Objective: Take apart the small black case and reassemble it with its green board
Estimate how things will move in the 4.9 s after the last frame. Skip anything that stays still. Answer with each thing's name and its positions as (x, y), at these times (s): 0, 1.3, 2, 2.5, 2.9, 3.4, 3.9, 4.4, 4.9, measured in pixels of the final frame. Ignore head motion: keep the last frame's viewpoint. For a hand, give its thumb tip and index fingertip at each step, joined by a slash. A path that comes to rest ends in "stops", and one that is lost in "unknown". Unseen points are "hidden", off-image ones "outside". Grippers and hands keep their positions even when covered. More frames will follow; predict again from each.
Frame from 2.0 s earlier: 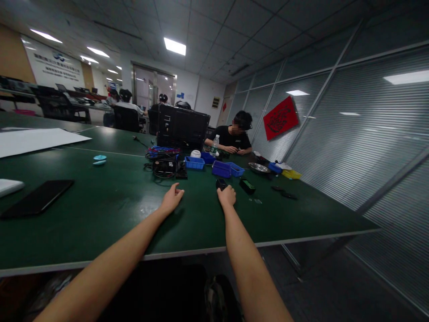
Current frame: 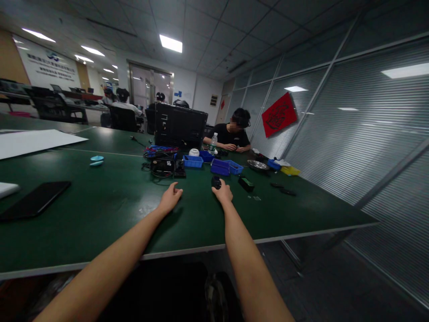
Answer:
small black case: (217, 182) (206, 179) (201, 184) (195, 189) (190, 195) stops
green circuit board: hidden (219, 183) (219, 183) (219, 183) (219, 183) (218, 183) (214, 183) (212, 185) (209, 185)
right hand: (213, 188)/(221, 180) (206, 185)/(211, 177) (201, 189)/(205, 180) (198, 193)/(198, 181) (222, 179)/(221, 179) (218, 184)/(221, 187) (216, 187)/(217, 182) (215, 185)/(218, 185) (210, 189)/(214, 182)

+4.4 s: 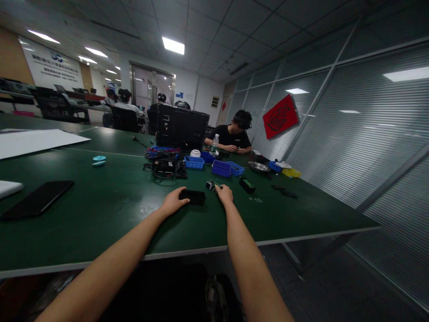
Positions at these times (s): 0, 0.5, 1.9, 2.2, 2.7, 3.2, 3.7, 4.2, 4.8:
small black case: (192, 197) (192, 197) (192, 197) (192, 196) (192, 196) (192, 195) (194, 194) (220, 187) (218, 187)
green circuit board: (213, 186) (210, 187) (200, 181) (194, 185) (193, 189) (192, 191) (195, 192) (220, 184) (217, 184)
right hand: (216, 186)/(219, 186) (211, 190)/(216, 184) (207, 187)/(206, 180) (202, 189)/(201, 184) (200, 194)/(198, 188) (199, 196)/(198, 189) (199, 199)/(199, 191) (224, 184)/(227, 186) (220, 187)/(223, 185)

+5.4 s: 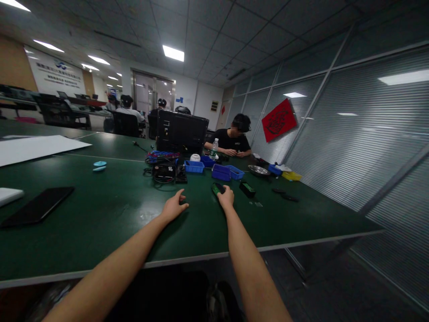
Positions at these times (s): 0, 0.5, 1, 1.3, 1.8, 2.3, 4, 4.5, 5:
small black case: (219, 191) (219, 190) (210, 188) (210, 188) (199, 191) (186, 193) (93, 186) (92, 185) (144, 192)
left hand: (187, 205)/(184, 190) (187, 204)/(184, 190) (187, 204)/(184, 189) (187, 204)/(184, 189) (188, 201)/(184, 189) (188, 202)/(188, 188) (95, 189)/(90, 182) (98, 189)/(90, 185) (148, 195)/(141, 187)
right hand: (219, 193)/(223, 186) (218, 194)/(223, 193) (205, 195)/(211, 188) (209, 193)/(216, 188) (196, 193)/(203, 191) (194, 192)/(192, 200) (198, 193)/(198, 200) stops

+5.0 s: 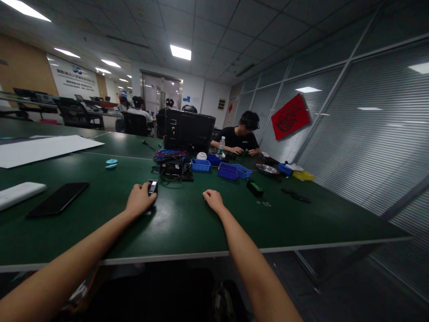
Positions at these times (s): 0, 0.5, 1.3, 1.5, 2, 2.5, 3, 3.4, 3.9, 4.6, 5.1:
small black case: (152, 190) (190, 195) (228, 186) (232, 186) (227, 186) (220, 185) (222, 184) (233, 182) (216, 178) (201, 200) (201, 204)
left hand: (156, 193)/(149, 184) (189, 196)/(185, 187) (184, 195)/(181, 188) (185, 195)/(182, 188) (185, 195)/(183, 189) (186, 196)/(184, 190) (186, 196)/(184, 190) (185, 196)/(184, 190) (186, 197)/(184, 190) (193, 208)/(195, 195) (195, 211)/(197, 198)
right hand: (204, 193)/(203, 198) (203, 188)/(202, 187) (226, 189)/(232, 188) (231, 189)/(237, 189) (223, 190)/(231, 189) (216, 190)/(225, 188) (220, 187)/(227, 187) (230, 183)/(238, 184) (225, 180)/(221, 183) (214, 187)/(212, 193) (218, 192)/(224, 187)

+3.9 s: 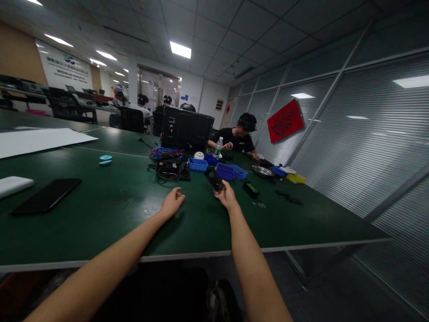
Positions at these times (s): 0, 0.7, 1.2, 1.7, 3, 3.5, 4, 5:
small black case: (214, 178) (198, 199) (198, 203) (198, 205) (198, 200) stops
green circuit board: (217, 186) (217, 186) (218, 187) (222, 188) (220, 189) (205, 185) (200, 190) (197, 196)
left hand: (183, 196)/(181, 189) (190, 207)/(192, 194) (192, 211)/(194, 198) (193, 210)/(193, 197) (191, 206)/(191, 191) (192, 204)/(192, 189) (191, 204)/(190, 188) (190, 203)/(193, 191)
right hand: (222, 181)/(218, 184) (211, 187)/(210, 193) (215, 192)/(220, 187) (221, 187)/(223, 190) (220, 191)/(226, 188) (212, 188)/(210, 182) (206, 195)/(204, 187) (204, 196)/(202, 193)

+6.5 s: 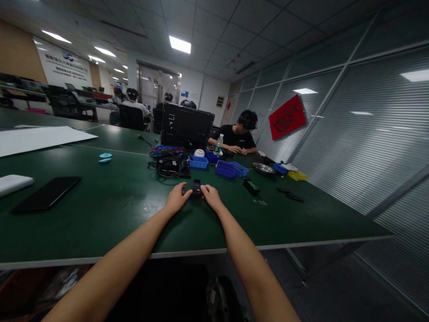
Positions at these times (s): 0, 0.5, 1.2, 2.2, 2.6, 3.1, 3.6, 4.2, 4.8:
small black case: (196, 189) (191, 188) (156, 184) (106, 179) (99, 180) (93, 179) (102, 180) (117, 182) (160, 185)
left hand: (191, 192)/(187, 184) (189, 196)/(191, 183) (154, 192)/(150, 178) (107, 181)/(91, 174) (103, 182)/(84, 174) (99, 180)/(77, 173) (109, 182)/(98, 178) (122, 185)/(112, 177) (162, 190)/(157, 181)

